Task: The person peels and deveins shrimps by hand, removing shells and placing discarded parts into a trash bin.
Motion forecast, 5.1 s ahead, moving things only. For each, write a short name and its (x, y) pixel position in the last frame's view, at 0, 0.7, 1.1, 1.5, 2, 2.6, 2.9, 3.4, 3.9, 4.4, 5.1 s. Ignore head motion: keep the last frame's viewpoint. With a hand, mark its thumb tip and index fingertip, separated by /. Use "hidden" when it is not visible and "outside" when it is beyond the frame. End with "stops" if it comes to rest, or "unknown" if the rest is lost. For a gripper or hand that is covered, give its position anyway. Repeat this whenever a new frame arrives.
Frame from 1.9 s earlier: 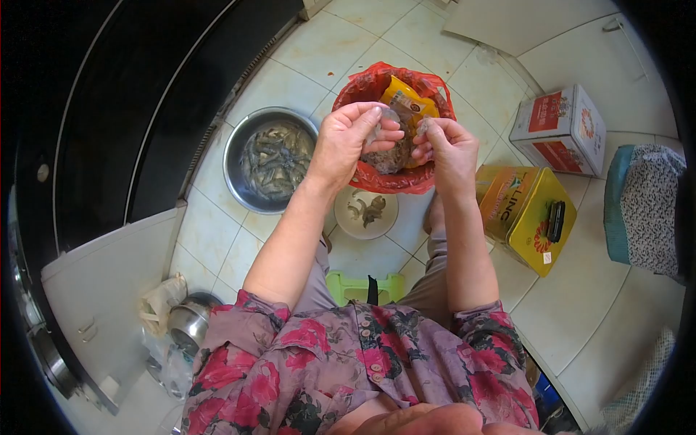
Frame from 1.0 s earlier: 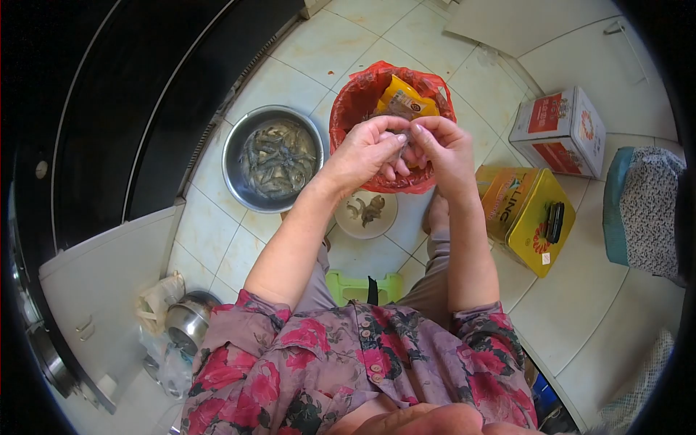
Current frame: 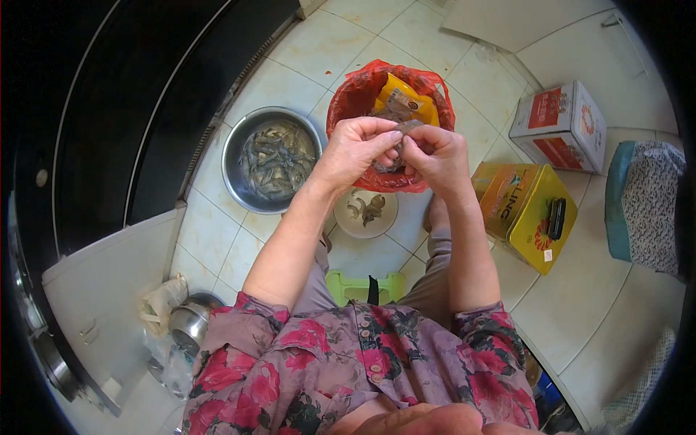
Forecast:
grey raw shrimp: (406, 130) (400, 116) (396, 112) (393, 112) (387, 108) (375, 105) (384, 114) (382, 140) (386, 120) (389, 134) (387, 130)
left hand: (398, 135)/(401, 130) (392, 121)/(396, 114) (387, 116)/(392, 106) (382, 113)/(385, 105) (373, 109)/(376, 100) (358, 105)/(370, 94) (369, 114)/(386, 97) (380, 126)/(399, 108) (382, 119)/(392, 112) (388, 124)/(393, 126) (389, 127)/(392, 121)
right hand: (404, 141)/(403, 146) (414, 128)/(411, 129) (417, 127)/(414, 124) (415, 130)/(413, 124) (424, 124)/(419, 107) (417, 125)/(411, 121) (407, 128)/(407, 115) (401, 135)/(395, 127) (409, 129)/(404, 123) (402, 147)/(404, 139) (402, 141)/(404, 133)

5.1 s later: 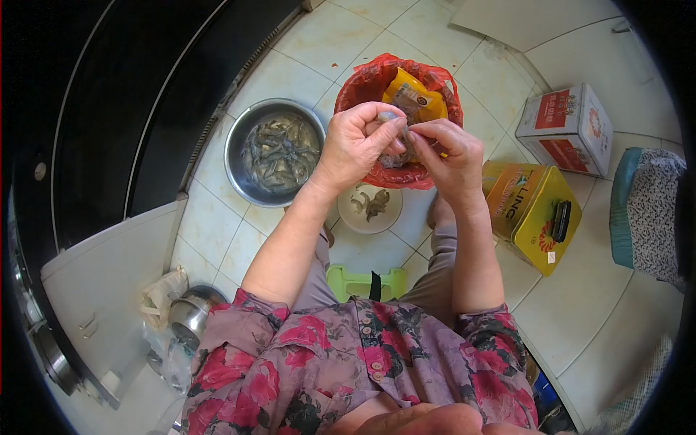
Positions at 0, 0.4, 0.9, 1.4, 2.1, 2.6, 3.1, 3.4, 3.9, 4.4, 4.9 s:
grey raw shrimp: (398, 126) (397, 124) (393, 119) (391, 119) (390, 117) (390, 115) (390, 118) (389, 118) (387, 116) (385, 117) (394, 120)
left hand: (400, 123)/(403, 117) (402, 125)/(403, 124) (399, 118)/(399, 119) (396, 118)/(397, 120) stops
right hand: (414, 138)/(416, 129) (408, 137)/(410, 130) (407, 133)/(409, 131) (402, 134)/(406, 130) (408, 132)/(414, 129) (409, 132)/(411, 123) (405, 133)/(409, 127) (402, 135)/(405, 128) (403, 129)/(408, 126) (399, 132)/(402, 126) (410, 130)/(414, 126)

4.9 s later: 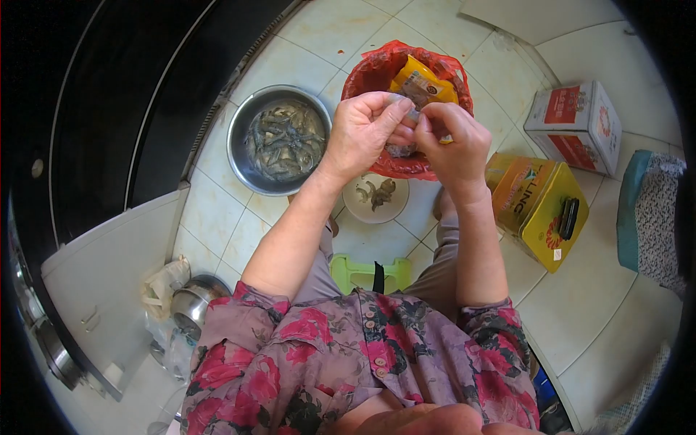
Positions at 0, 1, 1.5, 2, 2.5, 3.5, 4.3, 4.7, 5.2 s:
grey raw shrimp: (407, 109) (401, 112) (412, 115) (415, 124) (419, 136) (436, 119) (424, 119) (421, 120) (421, 124)
left hand: (405, 104)/(413, 107) (406, 112)/(407, 114) (408, 109)/(419, 111) (400, 117)/(416, 116) (391, 125)/(416, 128) (416, 113)/(434, 111) (416, 123)/(426, 110) (419, 121)/(429, 114) (420, 127)/(426, 120)
right hand: (422, 119)/(427, 116) (412, 126)/(415, 122) (428, 123)/(432, 118) (435, 129)/(438, 126) (434, 149)/(428, 137) (463, 120)/(455, 113) (439, 134)/(440, 124) (436, 137)/(442, 127) (433, 137)/(440, 134)

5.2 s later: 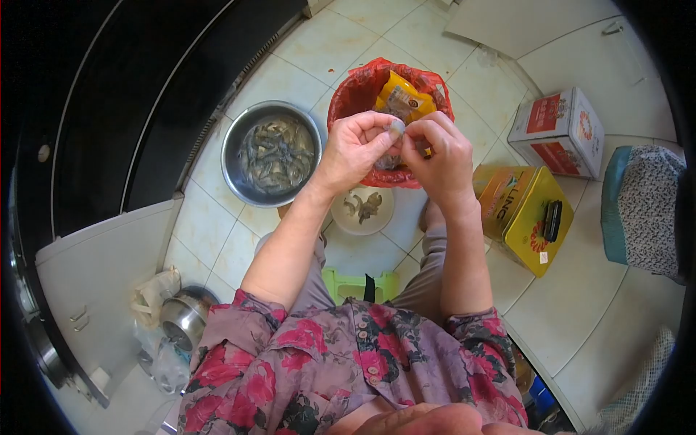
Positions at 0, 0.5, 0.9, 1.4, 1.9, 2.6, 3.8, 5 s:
grey raw shrimp: (396, 128) (398, 126) (394, 126) (393, 125) (394, 125) (391, 127) (384, 121) (383, 129)
left hand: (395, 131)/(401, 125) (395, 129)/(402, 123) (392, 131)/(399, 122) (390, 129)/(399, 123) (389, 128)/(397, 123) (390, 132)/(397, 124) (379, 123)/(388, 112) (367, 126)/(381, 120)
right hand: (407, 139)/(413, 136) (413, 141)/(419, 136) (405, 139)/(411, 134) (407, 139)/(411, 133) (413, 138)/(418, 135) (401, 139)/(405, 132) (404, 133)/(407, 124) (405, 132)/(402, 120)

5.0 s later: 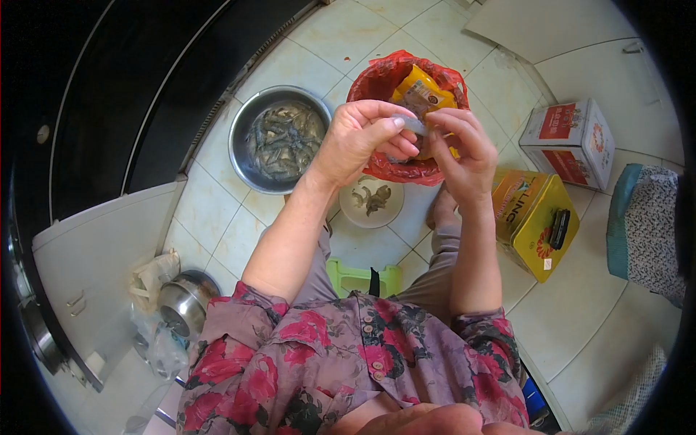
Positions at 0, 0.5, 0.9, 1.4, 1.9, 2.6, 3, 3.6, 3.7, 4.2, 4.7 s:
left hand: (398, 120)/(411, 115) (404, 136)/(413, 130) (406, 134)/(413, 129) (407, 134)/(414, 129) (406, 131)/(414, 128) (408, 136)/(414, 131) (409, 135)/(416, 130) (408, 139)/(415, 133) (407, 139)/(412, 133) (407, 135)/(411, 131) (401, 130)/(409, 127)
right hand: (434, 130)/(432, 119) (422, 144)/(425, 139) (424, 142)/(430, 141) (424, 144)/(431, 139) (429, 145)/(435, 138) (422, 143)/(430, 138) (430, 144)/(436, 139) (421, 147)/(425, 139) (419, 147)/(424, 140) (425, 142)/(430, 137) (437, 137)/(441, 134)

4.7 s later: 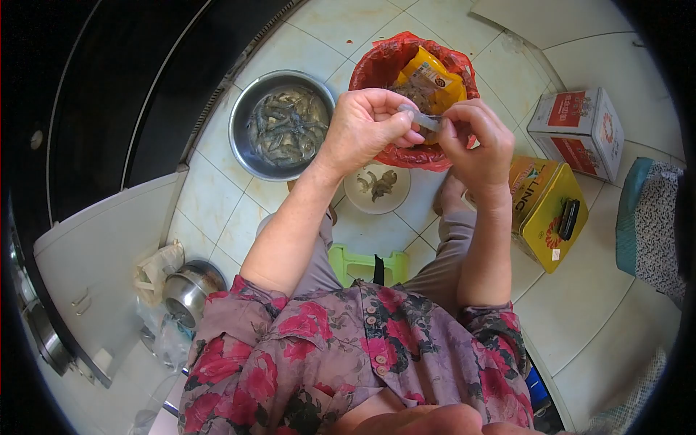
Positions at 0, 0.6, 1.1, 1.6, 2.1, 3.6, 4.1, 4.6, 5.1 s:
grey raw shrimp: (421, 117) (420, 114) (407, 102) (403, 104) (406, 103) (277, 145) hidden hidden hidden
left hand: (409, 114)/(417, 111) (403, 111)/(412, 102) (395, 101)/(402, 91) (403, 110)/(406, 95) (400, 108)/(400, 92) (271, 146)/(273, 143) (347, 179)/(352, 159) (297, 137)/(296, 128) (305, 132)/(303, 133)
right hand: (447, 121)/(452, 119) (464, 119)/(467, 116) (429, 120)/(430, 105) (434, 123)/(430, 111) (416, 113)/(410, 113) (413, 131)/(415, 134) (413, 140)/(411, 131) (410, 142)/(407, 134) (401, 135)/(398, 126)

